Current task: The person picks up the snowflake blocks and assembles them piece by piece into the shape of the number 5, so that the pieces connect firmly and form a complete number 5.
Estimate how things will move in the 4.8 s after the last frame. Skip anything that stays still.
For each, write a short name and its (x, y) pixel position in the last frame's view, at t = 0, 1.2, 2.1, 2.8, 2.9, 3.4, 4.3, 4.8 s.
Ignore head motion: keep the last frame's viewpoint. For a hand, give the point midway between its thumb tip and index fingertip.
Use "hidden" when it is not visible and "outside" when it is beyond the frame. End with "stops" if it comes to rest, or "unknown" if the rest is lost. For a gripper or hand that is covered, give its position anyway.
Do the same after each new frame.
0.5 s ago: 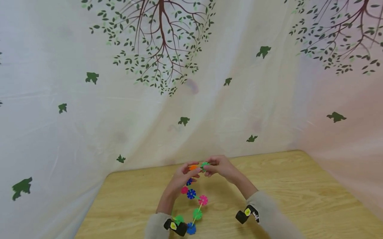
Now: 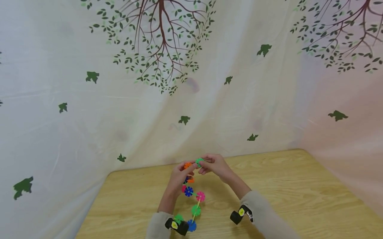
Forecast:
multicolored snowflake block chain: (189, 191) (180, 192) (190, 190) (192, 194) (192, 195) (194, 197) (195, 199) (195, 200)
orange snowflake block: (191, 181) (190, 180) (199, 179) (197, 164) (197, 164) (197, 163) (198, 166) (198, 166)
left hand: (197, 163) (186, 162) (184, 158) (188, 160) (188, 160) (190, 162) (193, 165) (193, 165)
right hand: (198, 162) (191, 179) (199, 177) (198, 164) stops

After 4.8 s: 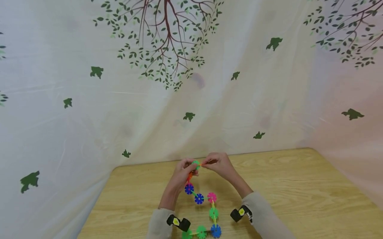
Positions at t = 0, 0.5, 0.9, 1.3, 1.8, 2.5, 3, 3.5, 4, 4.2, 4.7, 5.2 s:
multicolored snowflake block chain: (199, 199) (195, 198) (192, 198) (192, 198) (192, 198) (192, 199) (193, 199) (194, 199) stops
orange snowflake block: (202, 165) (198, 166) (194, 165) (191, 166) (192, 166) (192, 165) (193, 166) (195, 166) stops
pink snowflake block: (189, 187) (189, 187) (189, 187) (189, 187) (189, 186) (198, 185) (206, 182) (209, 170) (206, 165) stops
right hand: (201, 165) (200, 167) (200, 178) (194, 183) (189, 186) (199, 185) (206, 180) (209, 167) (207, 163) stops

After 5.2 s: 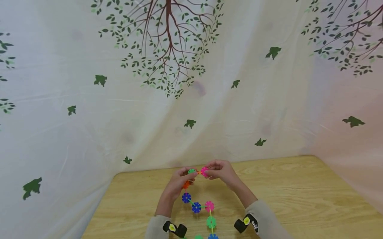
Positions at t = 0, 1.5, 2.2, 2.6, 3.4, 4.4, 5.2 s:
multicolored snowflake block chain: (196, 208) (199, 209) (199, 209) (199, 208) (209, 201) (216, 194) (219, 198)
orange snowflake block: (198, 173) (204, 174) (204, 173) (202, 172) (212, 166) (224, 162) (234, 170)
pink snowflake block: (205, 172) (210, 174) (209, 173) (208, 173) (219, 165) (231, 162) (240, 171)
left hand: (198, 172) (203, 172) (203, 172) (203, 172) (200, 171) (204, 215) (198, 212)
right hand: (206, 170) (211, 172) (210, 171) (209, 171) (219, 163) (231, 159) (239, 169)

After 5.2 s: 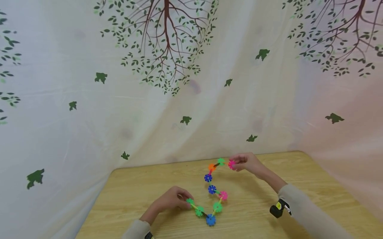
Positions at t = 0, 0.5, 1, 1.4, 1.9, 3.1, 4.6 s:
orange snowflake block: (227, 163) (231, 172) (234, 181) (236, 189) (239, 196) (237, 200) (237, 206)
pink snowflake block: (232, 165) (237, 174) (238, 185) (239, 194) (241, 201) (238, 206) (237, 213)
left hand: (192, 202) (185, 193) (183, 187) (183, 184) (186, 177) (185, 175) (186, 190)
right hand: (232, 163) (236, 174) (238, 185) (240, 195) (242, 203) (240, 196) (232, 189)

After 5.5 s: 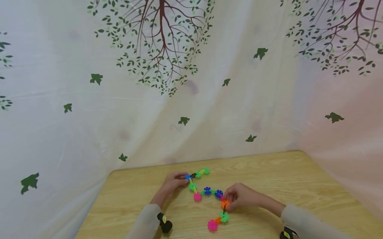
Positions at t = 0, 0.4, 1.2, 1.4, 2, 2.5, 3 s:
orange snowflake block: (218, 220) (213, 221) (208, 221) stops
pink snowflake block: (212, 226) (207, 225) (201, 224) stops
right hand: (227, 205) (224, 208) (222, 209) stops

